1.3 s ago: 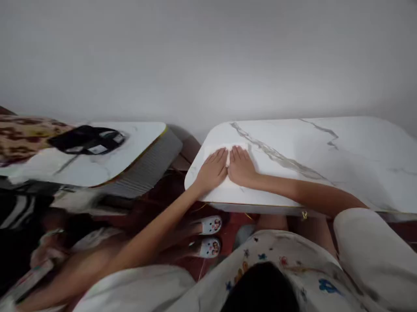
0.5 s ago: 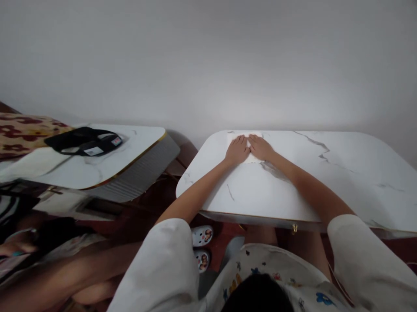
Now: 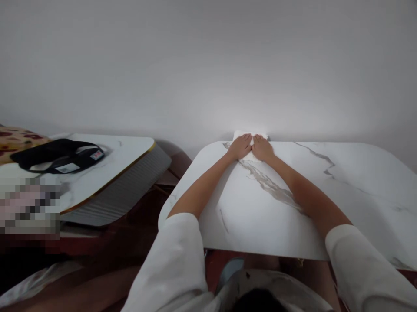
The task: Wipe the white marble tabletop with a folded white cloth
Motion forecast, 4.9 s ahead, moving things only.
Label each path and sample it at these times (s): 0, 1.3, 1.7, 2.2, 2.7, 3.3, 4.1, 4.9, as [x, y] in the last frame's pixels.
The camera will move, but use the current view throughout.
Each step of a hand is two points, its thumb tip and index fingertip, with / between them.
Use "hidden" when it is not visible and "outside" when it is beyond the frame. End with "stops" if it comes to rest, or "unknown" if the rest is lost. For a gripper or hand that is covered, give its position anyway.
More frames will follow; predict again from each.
folded white cloth: [251, 144] [268, 176] [257, 147] [279, 152] [265, 200] [290, 172] [294, 156] [317, 211]
left hand: [250, 145]/[252, 137] [268, 177]/[267, 163] [257, 148]/[258, 139] [278, 154]/[279, 144] [265, 203]/[265, 182] [291, 173]/[289, 159] [294, 158]/[295, 146] [323, 213]/[317, 191]
right hand: [253, 144]/[254, 136] [272, 176]/[269, 163] [262, 147]/[259, 139] [282, 153]/[282, 143] [269, 202]/[267, 182] [295, 171]/[290, 159] [298, 156]/[297, 146] [327, 212]/[318, 191]

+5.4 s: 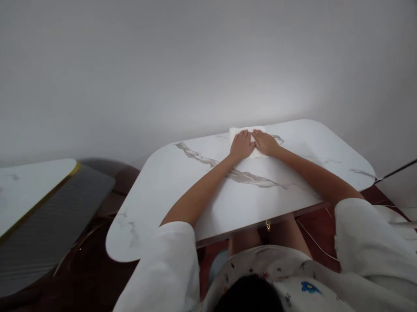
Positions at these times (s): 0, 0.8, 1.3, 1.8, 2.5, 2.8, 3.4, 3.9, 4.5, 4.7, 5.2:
folded white cloth: [251, 141] [270, 154] [288, 180] [272, 140] [287, 142] [299, 174] [304, 152] [277, 130] [306, 146] [316, 165] [324, 149]
left hand: [252, 142]/[251, 133] [271, 154]/[268, 143] [292, 181]/[287, 165] [273, 139]/[272, 135] [289, 142]/[287, 132] [301, 173]/[295, 158] [308, 151]/[306, 141] [283, 128]/[280, 120] [309, 145]/[307, 135] [322, 164]/[316, 149] [331, 147]/[325, 137]
right hand: [255, 141]/[252, 133] [275, 153]/[271, 143] [295, 177]/[285, 164] unknown

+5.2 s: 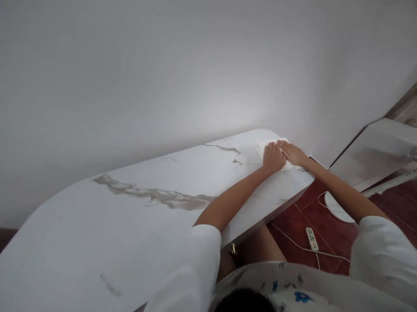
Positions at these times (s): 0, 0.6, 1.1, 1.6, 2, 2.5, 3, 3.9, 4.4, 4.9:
folded white cloth: [278, 154] [260, 134] [298, 155] [261, 198] [96, 300] [29, 245] [99, 176] [101, 266] [116, 191] [144, 165]
left hand: [282, 153]/[277, 144] [264, 132]/[260, 127] [302, 156]/[297, 146] [260, 201]/[258, 181] [88, 306]/[107, 256] [19, 247]/[39, 221] [95, 177]/[107, 166] [93, 269]/[99, 235] [113, 190]/[118, 177] unknown
right hand: [282, 151]/[275, 143] [264, 131]/[260, 127] [302, 154]/[295, 146] [264, 195]/[259, 178] [92, 308]/[103, 259] [24, 248]/[35, 219] [98, 178]/[105, 164] [101, 268]/[99, 238] [118, 192]/[116, 177] [147, 166]/[146, 154]

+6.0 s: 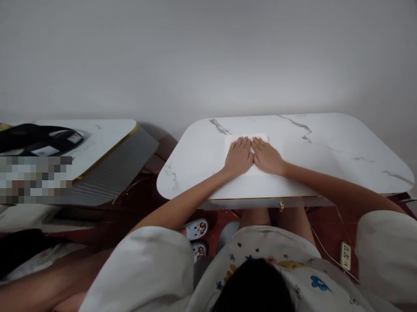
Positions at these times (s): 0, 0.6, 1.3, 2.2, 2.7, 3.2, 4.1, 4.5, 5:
folded white cloth: [251, 153] [245, 119] [247, 157] [257, 136] [263, 118] [255, 149] [272, 127] [287, 121] [285, 154]
left hand: [249, 153]/[250, 140] [245, 119]/[247, 112] [247, 157]/[250, 143] [257, 134]/[257, 125] [263, 119]/[265, 111] [256, 151]/[258, 137] [273, 127]/[272, 118] [287, 122]/[288, 113] [285, 154]/[287, 141]
right hand: [253, 155]/[250, 142] [247, 120]/[247, 112] [249, 160]/[250, 145] [260, 136]/[258, 126] [266, 120]/[265, 112] [259, 152]/[259, 139] [275, 127]/[273, 119] [289, 122]/[289, 114] [289, 156]/[287, 142]

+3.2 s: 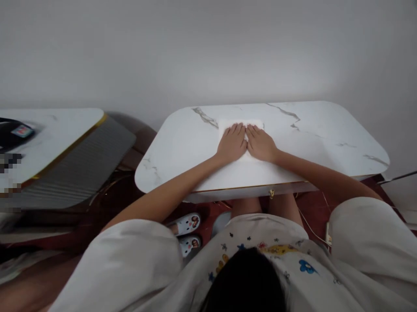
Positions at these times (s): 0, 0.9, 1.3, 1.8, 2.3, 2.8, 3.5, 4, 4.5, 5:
folded white cloth: [244, 140] [260, 116] [276, 110] [273, 143] [297, 141] [282, 110] [303, 137] [329, 155] [305, 115] [322, 119]
left hand: [245, 141]/[246, 127] [262, 116]/[261, 106] [276, 111]/[277, 102] [274, 143]/[275, 130] [301, 138]/[298, 128] [285, 107]/[286, 103] [305, 136]/[305, 125] [336, 148]/[330, 138] [310, 113]/[307, 106] [327, 117]/[325, 109]
right hand: [248, 142]/[247, 128] [263, 116]/[261, 108] [278, 111]/[277, 103] [278, 145]/[276, 131] [304, 141]/[298, 129] [288, 109]/[284, 103] [307, 138]/[304, 125] [337, 153]/[328, 139] [311, 115]/[306, 108] [328, 118]/[323, 112]

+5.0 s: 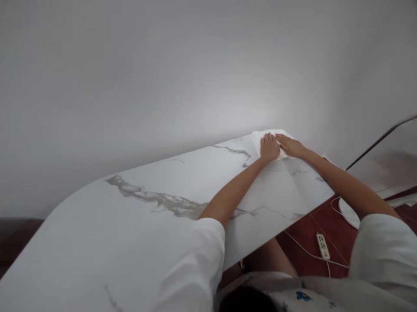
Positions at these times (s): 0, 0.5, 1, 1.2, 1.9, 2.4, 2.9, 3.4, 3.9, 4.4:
folded white cloth: [274, 145] [307, 177] [292, 144] [278, 138] [177, 159] [72, 215] outside [109, 214] [142, 169] [130, 232]
left hand: [276, 143]/[273, 135] [311, 176]/[307, 163] [296, 144]/[293, 136] [283, 136]/[281, 130] [175, 157]/[180, 149] [65, 213]/[83, 194] outside/[56, 288] [107, 212]/[116, 193] [139, 171]/[144, 159] [127, 231]/[134, 207]
right hand: [278, 144]/[273, 137] [315, 177]/[303, 165] [296, 144]/[290, 137] [284, 136]/[278, 131] [179, 158]/[180, 152] [70, 214]/[82, 195] outside/[59, 292] [112, 213]/[115, 196] [141, 171]/[145, 161] [133, 234]/[136, 211]

